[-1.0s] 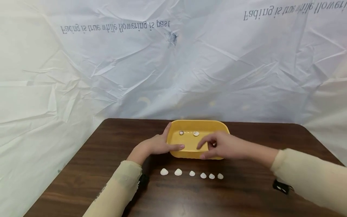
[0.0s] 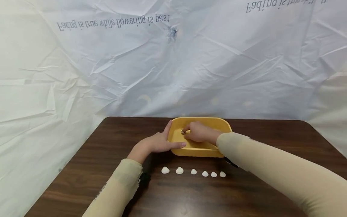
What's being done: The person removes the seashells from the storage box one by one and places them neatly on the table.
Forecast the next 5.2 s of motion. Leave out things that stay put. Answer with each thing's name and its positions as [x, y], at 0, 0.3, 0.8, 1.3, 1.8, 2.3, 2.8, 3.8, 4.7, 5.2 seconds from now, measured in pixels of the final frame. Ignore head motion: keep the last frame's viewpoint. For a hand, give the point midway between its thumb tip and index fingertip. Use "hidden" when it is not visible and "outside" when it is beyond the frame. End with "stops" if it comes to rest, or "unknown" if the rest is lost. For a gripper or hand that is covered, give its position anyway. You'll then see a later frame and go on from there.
small white seashell: [183, 132] [183, 133] [185, 131] hidden hidden hidden [214, 123] [217, 125] [245, 164] [235, 171]
right hand: [184, 136] [183, 136] [184, 133] [192, 131] [196, 124] [206, 123] [212, 126] [216, 127] [245, 168] [235, 176]

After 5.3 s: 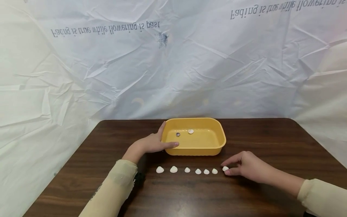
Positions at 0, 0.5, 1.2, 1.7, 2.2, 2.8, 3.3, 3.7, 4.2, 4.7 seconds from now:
right hand: [225, 173] [223, 175] [223, 174] [224, 175] [223, 169] [197, 131] [181, 122] [176, 129] [177, 133] [177, 135]

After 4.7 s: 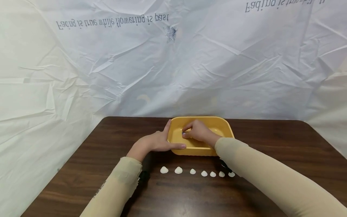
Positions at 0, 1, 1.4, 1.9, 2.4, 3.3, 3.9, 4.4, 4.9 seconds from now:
white seashell with purple interior: [184, 133] [185, 128] [194, 125] [211, 142] [231, 156] [244, 174] [243, 176] [243, 176] [244, 174]
right hand: [183, 134] [184, 130] [192, 126] [211, 146] [231, 159] [247, 180] [248, 178] [245, 182] [248, 177]

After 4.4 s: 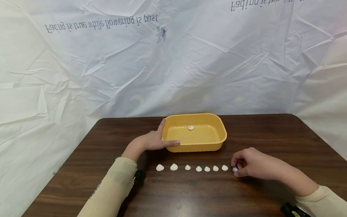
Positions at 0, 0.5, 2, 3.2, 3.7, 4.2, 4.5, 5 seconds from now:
right hand: [236, 174] [240, 169] [236, 171] [193, 122] [189, 131] [192, 133] [193, 128] [191, 123]

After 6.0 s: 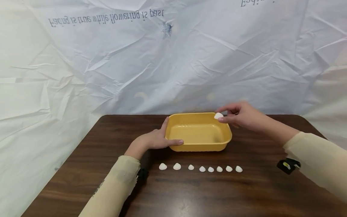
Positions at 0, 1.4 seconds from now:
larger white seashell: [219, 116] [250, 168]
right hand: [219, 118] [250, 170]

